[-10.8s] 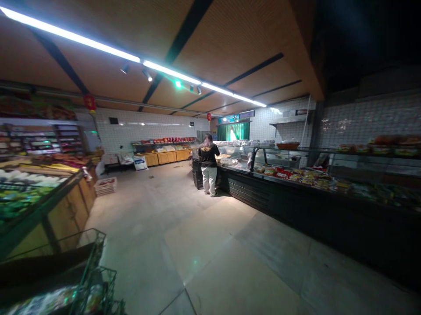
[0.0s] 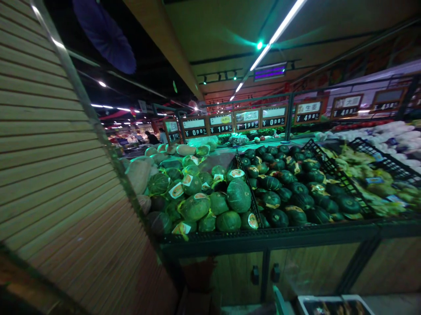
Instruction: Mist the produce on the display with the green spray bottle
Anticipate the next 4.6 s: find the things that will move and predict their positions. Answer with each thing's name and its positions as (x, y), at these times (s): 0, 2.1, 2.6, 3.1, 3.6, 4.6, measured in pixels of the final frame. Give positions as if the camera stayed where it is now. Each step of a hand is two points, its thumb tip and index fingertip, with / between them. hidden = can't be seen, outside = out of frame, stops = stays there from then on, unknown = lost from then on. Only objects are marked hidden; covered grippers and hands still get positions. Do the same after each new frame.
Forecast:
green spray bottle: hidden hidden (327, 291) (369, 296) (393, 289) (320, 231)

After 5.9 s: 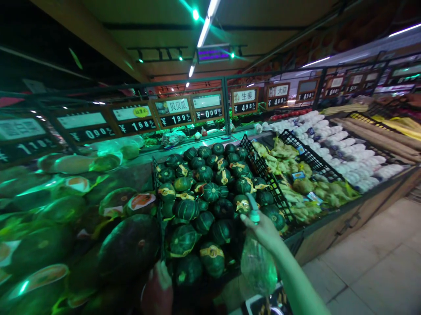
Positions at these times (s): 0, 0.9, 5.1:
green spray bottle: (257, 254) (246, 235) outside
right hand: (243, 216)/(245, 218) (231, 202)/(235, 203) (221, 298)/(228, 279)

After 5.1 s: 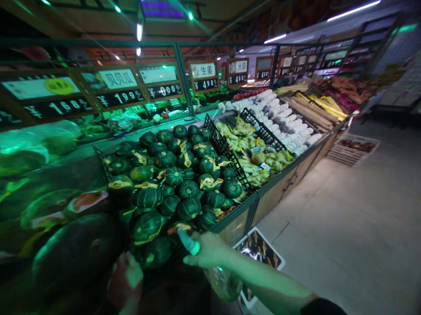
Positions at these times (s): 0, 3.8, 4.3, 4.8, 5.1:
green spray bottle: (217, 275) outside (397, 276) (360, 217) (312, 202)
right hand: (184, 265)/(192, 248) outside unknown

